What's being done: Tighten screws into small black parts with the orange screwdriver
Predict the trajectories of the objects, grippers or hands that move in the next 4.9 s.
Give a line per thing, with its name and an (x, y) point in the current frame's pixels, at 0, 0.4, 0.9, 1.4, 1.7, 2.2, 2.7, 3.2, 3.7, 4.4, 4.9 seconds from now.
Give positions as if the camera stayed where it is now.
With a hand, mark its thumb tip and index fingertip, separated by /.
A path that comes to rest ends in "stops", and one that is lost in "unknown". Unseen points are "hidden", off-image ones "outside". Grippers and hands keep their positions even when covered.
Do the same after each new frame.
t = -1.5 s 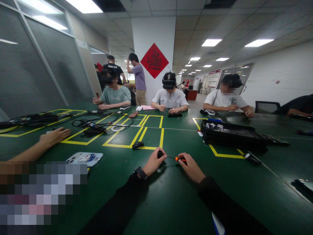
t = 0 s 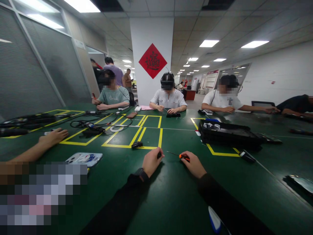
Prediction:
orange and black screwdriver: (182, 157) (180, 159) (181, 160) (182, 162) (182, 162) (182, 162) (182, 162) (183, 164) (173, 174) (171, 177) (171, 177)
small black part with white label: (159, 155) (164, 159) (168, 157) (185, 150) (186, 150) (202, 161) (203, 160) (204, 156) (240, 159) stops
left hand: (164, 157)/(164, 155) (169, 166)/(169, 161) (165, 147)/(170, 150) (168, 163)/(165, 155) (166, 160)/(164, 159) (163, 160)/(159, 159) (166, 156)/(165, 156) (184, 160)/(184, 162) (178, 163)/(177, 164) (175, 156)/(176, 154) (176, 156)/(175, 152)
right hand: (183, 159)/(181, 157) (180, 161)/(180, 160) (171, 165)/(170, 154) (184, 154)/(186, 146) (184, 154)/(189, 148) (199, 157)/(201, 155) (205, 162)/(202, 155) (204, 159)/(202, 151) (241, 162)/(240, 156) (235, 155)/(236, 150) (176, 160)/(174, 158)

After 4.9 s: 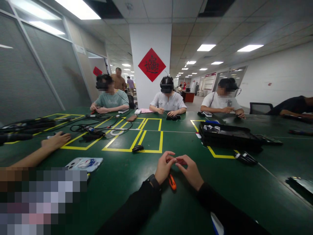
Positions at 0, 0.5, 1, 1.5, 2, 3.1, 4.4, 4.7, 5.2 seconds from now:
left hand: (177, 159)/(175, 154) (177, 160)/(178, 161) (179, 162)/(178, 165) (177, 160)/(178, 164) (178, 160)/(179, 168) stops
right hand: (177, 163)/(175, 160) (182, 160)/(181, 161) (179, 164)/(179, 162) (180, 161)/(178, 161) (215, 159)/(213, 158) (253, 159)/(253, 156) (242, 159)/(245, 156) (239, 160)/(243, 156) (237, 158)/(241, 154)

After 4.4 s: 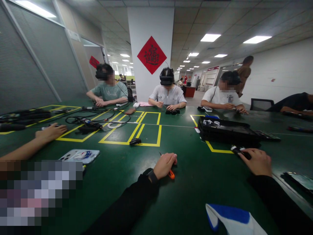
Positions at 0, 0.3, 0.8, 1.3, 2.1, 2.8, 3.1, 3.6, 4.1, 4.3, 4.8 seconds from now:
orange and black screwdriver: (171, 174) (171, 174) (171, 174) (171, 174) (171, 174) (171, 174) (174, 161) (184, 156) (180, 157) (180, 157) (177, 158)
small black part: (135, 142) (135, 142) (135, 142) (135, 142) (135, 142) (137, 142) (158, 148) (171, 154) (173, 156) (170, 155) (158, 154)
left hand: (176, 155)/(178, 164) (176, 155)/(178, 164) (176, 155)/(178, 164) (176, 155)/(177, 164) (179, 158)/(178, 163) (140, 145)/(138, 140) (158, 151)/(158, 145) (173, 156)/(174, 150) (169, 147)/(172, 148) (167, 147)/(170, 149) (159, 143)/(163, 147)
right hand: (241, 155)/(243, 152) (237, 156)/(241, 152) (236, 154)/(240, 150) (237, 155)/(242, 152) (237, 153)/(240, 150) (172, 170)/(172, 159) (176, 166)/(176, 165) (176, 158)/(176, 152) (171, 161)/(173, 153) (173, 159)/(174, 156) (176, 161)/(173, 160)

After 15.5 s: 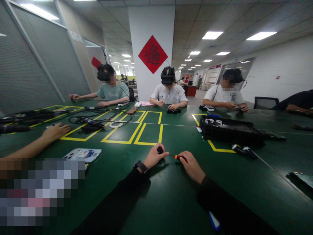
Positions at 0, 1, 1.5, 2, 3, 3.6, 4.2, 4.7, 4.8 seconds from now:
right hand: (181, 158)/(178, 158) (182, 157)/(179, 158) (180, 159)/(179, 156) (200, 150)/(196, 142) (181, 156)/(178, 157) (180, 159)/(177, 159) (180, 161)/(178, 157) (180, 160)/(178, 157) (181, 158)/(178, 159)

